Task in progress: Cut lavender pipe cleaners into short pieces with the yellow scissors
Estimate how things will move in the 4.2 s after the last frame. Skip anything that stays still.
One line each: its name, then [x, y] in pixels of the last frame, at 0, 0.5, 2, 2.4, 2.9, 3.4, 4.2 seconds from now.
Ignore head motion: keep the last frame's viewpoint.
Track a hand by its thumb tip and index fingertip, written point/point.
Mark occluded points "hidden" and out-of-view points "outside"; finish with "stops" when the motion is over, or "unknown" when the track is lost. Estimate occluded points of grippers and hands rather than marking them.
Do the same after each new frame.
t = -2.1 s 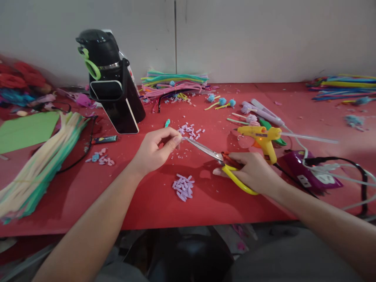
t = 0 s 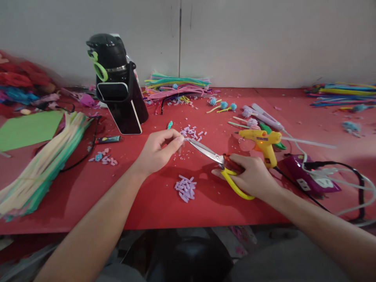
yellow-handled scissors: [222, 161] [221, 161] [222, 160] [222, 159] [221, 161] [226, 156] [230, 153]
short lavender pipe cleaner piece: [186, 139] [186, 139] [185, 139] [185, 140] [186, 139] [191, 178] hidden
left hand: [183, 138]/[182, 150] [183, 138]/[181, 150] [183, 136]/[178, 152] [182, 136]/[177, 152] [182, 136]/[177, 152] [191, 172]/[177, 178] [191, 140]/[190, 143]
right hand: [214, 172]/[239, 173] [213, 172]/[237, 173] [212, 172]/[235, 173] [212, 172]/[235, 173] [212, 172]/[235, 173] [217, 166]/[243, 168] [221, 162]/[247, 166]

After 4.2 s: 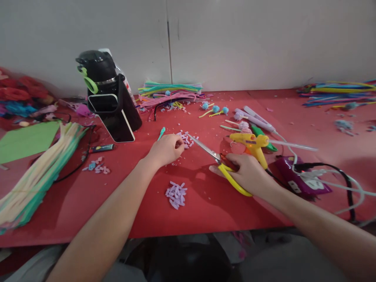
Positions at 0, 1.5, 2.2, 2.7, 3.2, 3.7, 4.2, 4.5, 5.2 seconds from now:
short lavender pipe cleaner piece: [184, 145] [175, 140] [179, 144] stops
left hand: [183, 146]/[182, 149] [176, 138]/[175, 143] [179, 143]/[177, 153] [178, 143]/[176, 153] [178, 143]/[176, 151] stops
right hand: [209, 169]/[236, 172] [209, 172]/[232, 173] [207, 174]/[230, 174] stops

